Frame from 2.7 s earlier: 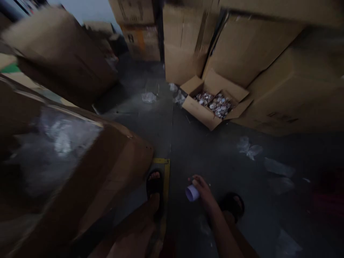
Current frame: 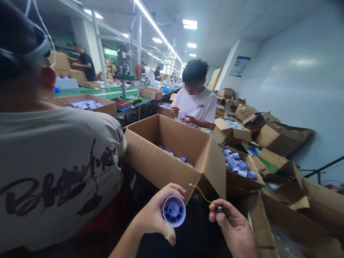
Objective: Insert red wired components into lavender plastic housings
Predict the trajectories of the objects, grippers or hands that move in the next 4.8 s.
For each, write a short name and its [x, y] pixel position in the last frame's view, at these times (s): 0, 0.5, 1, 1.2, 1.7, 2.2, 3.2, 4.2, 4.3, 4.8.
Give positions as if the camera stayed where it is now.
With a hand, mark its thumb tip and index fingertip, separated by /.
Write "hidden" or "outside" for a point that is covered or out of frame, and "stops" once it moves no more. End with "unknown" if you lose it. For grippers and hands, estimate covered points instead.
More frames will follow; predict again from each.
lavender plastic housing: [174, 210] [194, 219] [197, 212] [196, 208] [202, 213] [206, 215] [217, 221] [217, 223] [217, 224] [224, 231]
red wired component: [218, 209] [220, 218] [224, 230] [225, 237] [220, 242] [223, 244] [220, 231] [221, 225] [222, 225] [224, 231]
left hand: [173, 255]/[183, 201] [179, 238]/[192, 196] [179, 202]/[193, 196] [182, 195]/[193, 187] [191, 195]/[195, 194] [196, 195]/[202, 194] [207, 200]/[219, 205] [207, 198]/[221, 205] [207, 199]/[224, 208] [212, 204]/[232, 218]

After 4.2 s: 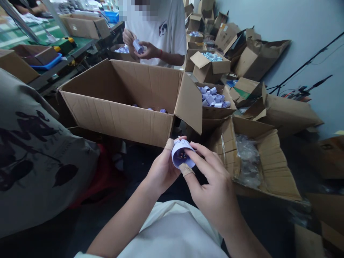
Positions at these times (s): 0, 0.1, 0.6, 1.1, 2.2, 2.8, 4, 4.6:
lavender plastic housing: [183, 154] [183, 155] [186, 158] [189, 159] [190, 161] [186, 158] [183, 156] [142, 152]
red wired component: [182, 156] [183, 155] [186, 158] hidden [190, 162] hidden [182, 156] [144, 153]
left hand: [171, 138]/[186, 139] [172, 138]/[188, 140] [177, 141]/[195, 146] [179, 144]/[189, 144] [177, 142]/[192, 140] [177, 144]/[188, 139] [173, 142]/[189, 144] [127, 150]/[142, 138]
right hand: [187, 164]/[183, 149] [188, 166]/[183, 150] [196, 170]/[193, 162] [195, 167]/[189, 154] [197, 173]/[201, 159] [192, 158]/[186, 148] [188, 170]/[186, 156] [151, 164]/[139, 154]

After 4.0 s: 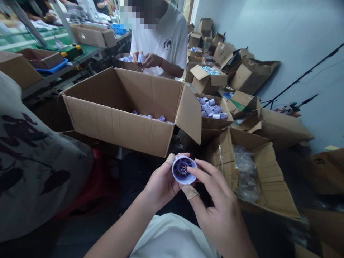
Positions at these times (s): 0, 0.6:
lavender plastic housing: [184, 169] [143, 164]
red wired component: [184, 169] [145, 164]
left hand: [174, 153]/[190, 156] [129, 161]/[144, 148]
right hand: [190, 185]/[187, 169] [152, 176]/[141, 165]

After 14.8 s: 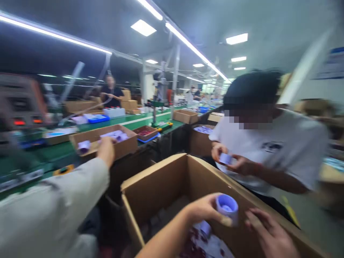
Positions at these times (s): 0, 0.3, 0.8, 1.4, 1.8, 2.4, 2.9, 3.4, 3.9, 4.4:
lavender plastic housing: [227, 209] [220, 204] [220, 203] [221, 206] [225, 206] [225, 210] [237, 221] [237, 221] [237, 221] [232, 214]
red wired component: hidden [269, 234] [241, 229] [235, 232] [234, 233] [236, 222] hidden hidden hidden hidden
left hand: [234, 228]/[237, 209] [220, 219]/[222, 196] [224, 215]/[222, 197] [224, 215]/[222, 196] [223, 218]/[224, 195] [225, 214]/[227, 201] [233, 225]/[242, 212] [245, 232]/[238, 213] [237, 218]/[238, 213] [233, 214]/[234, 203]

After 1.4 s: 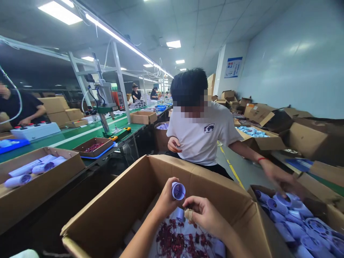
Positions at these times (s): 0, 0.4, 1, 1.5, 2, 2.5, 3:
lavender plastic housing: [178, 191] [181, 190] [181, 193] [187, 198] [186, 199] [187, 198] [183, 195]
red wired component: [187, 208] [185, 210] [188, 199] hidden hidden hidden hidden
left hand: [181, 198]/[178, 182] [181, 201]/[178, 181] [182, 197]/[182, 185] [186, 202]/[188, 190] [193, 203]/[185, 192] [187, 195]/[186, 191] [185, 194]/[184, 184]
right hand: [182, 214]/[183, 209] [183, 217]/[181, 213] [184, 201]/[184, 197] [188, 201]/[187, 202] [188, 201]/[193, 202] [189, 199]/[188, 189] [188, 197]/[183, 194]

